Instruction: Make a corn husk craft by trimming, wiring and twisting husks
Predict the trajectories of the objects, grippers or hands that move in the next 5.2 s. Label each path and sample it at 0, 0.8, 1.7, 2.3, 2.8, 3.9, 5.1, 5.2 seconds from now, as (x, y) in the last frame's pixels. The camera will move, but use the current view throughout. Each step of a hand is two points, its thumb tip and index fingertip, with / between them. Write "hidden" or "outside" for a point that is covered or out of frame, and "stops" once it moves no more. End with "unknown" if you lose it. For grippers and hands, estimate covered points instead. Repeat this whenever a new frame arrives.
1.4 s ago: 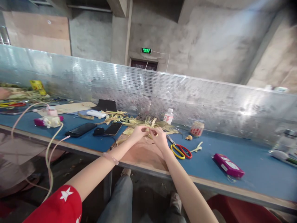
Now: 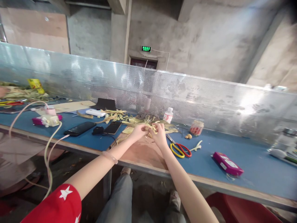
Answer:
left hand: (149, 132)/(151, 129) (149, 129)/(151, 130) (146, 125)/(147, 125) (144, 123)/(144, 127) (140, 122)/(140, 125) (148, 123)/(148, 121) (155, 123)/(153, 127) (156, 125)/(154, 128)
right hand: (151, 129)/(152, 124) (150, 128)/(151, 124) (156, 127)/(152, 125) (157, 128)/(153, 123) (152, 134)/(151, 121) (156, 135)/(156, 121) (155, 127)/(158, 129) (155, 128)/(157, 130)

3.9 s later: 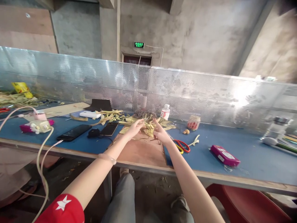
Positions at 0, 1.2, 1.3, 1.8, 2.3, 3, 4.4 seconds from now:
left hand: (144, 122)/(145, 120) (152, 122)/(151, 125) (153, 123)/(151, 126) (153, 125)/(150, 127) (154, 125)/(151, 128) (154, 126)/(153, 128) (153, 124)/(152, 126)
right hand: (154, 133)/(153, 119) (152, 126)/(155, 127) (153, 126)/(154, 128) (153, 127)/(155, 131) (153, 128)/(155, 131) (152, 129)/(152, 131) (153, 124)/(154, 129)

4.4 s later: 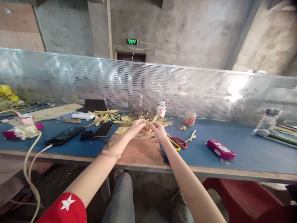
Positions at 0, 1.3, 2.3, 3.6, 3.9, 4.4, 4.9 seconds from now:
left hand: (149, 123)/(148, 124) (148, 120)/(147, 123) (148, 120)/(147, 122) (142, 117)/(141, 120) (143, 116)/(141, 120) (147, 122)/(145, 126) (149, 125)/(148, 129)
right hand: (149, 123)/(150, 128) (154, 121)/(152, 125) (156, 120)/(155, 125) (145, 127)/(143, 128) (145, 127)/(143, 127) (149, 123)/(149, 127) (151, 122)/(153, 126)

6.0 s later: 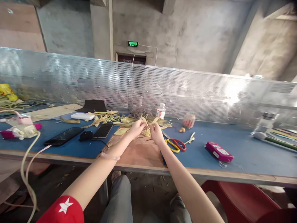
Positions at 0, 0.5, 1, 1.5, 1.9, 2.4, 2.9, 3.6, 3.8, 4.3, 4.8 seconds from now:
left hand: (147, 124)/(146, 125) (144, 122)/(143, 123) (146, 122)/(145, 124) (145, 122)/(144, 124) (147, 123)/(146, 126) (149, 124)/(147, 126) (148, 123)/(146, 126) (146, 123)/(145, 126) (146, 123)/(145, 126) (150, 125)/(149, 131) (151, 126)/(149, 132)
right hand: (150, 124)/(150, 126) (150, 124)/(148, 124) (148, 124)/(147, 129) (147, 125)/(150, 133) (149, 124)/(150, 129) (151, 124)/(153, 130) (149, 124)/(150, 129) (145, 128)/(149, 131) (146, 127)/(150, 132) (151, 123)/(152, 130) (152, 122)/(154, 129)

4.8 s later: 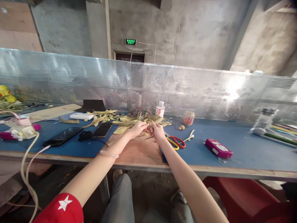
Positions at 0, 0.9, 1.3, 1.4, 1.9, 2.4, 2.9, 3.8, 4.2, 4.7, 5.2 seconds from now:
corn husk craft piece: (149, 128) (145, 125) (144, 124) (144, 124) (145, 125) (144, 126) (145, 126) (148, 127) (149, 128) (148, 126) (146, 127)
left hand: (150, 125)/(148, 130) (146, 122)/(146, 124) (144, 119)/(144, 121) (142, 118)/(143, 121) (147, 122)/(147, 124) (146, 121)/(146, 125) (146, 121)/(146, 124) (149, 127)/(148, 128) (150, 128)/(149, 129) (148, 121)/(146, 122) (148, 123)/(146, 124)
right hand: (151, 120)/(153, 128) (145, 125)/(148, 129) (145, 125)/(148, 129) (146, 125)/(148, 128) (147, 124)/(149, 128) (149, 123)/(151, 129) (150, 122)/(151, 128) (150, 122)/(149, 125) (152, 121)/(152, 125) (151, 120)/(150, 124) (147, 125)/(145, 126)

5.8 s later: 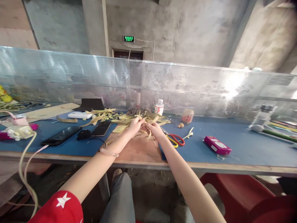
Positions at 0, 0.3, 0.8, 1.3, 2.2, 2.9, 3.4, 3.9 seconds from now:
right hand: (145, 123)/(145, 125) (145, 123)/(145, 125) (148, 120)/(147, 125) (150, 118)/(150, 124) (147, 121)/(148, 127) (148, 121)/(148, 126) (151, 119)/(151, 124) unknown

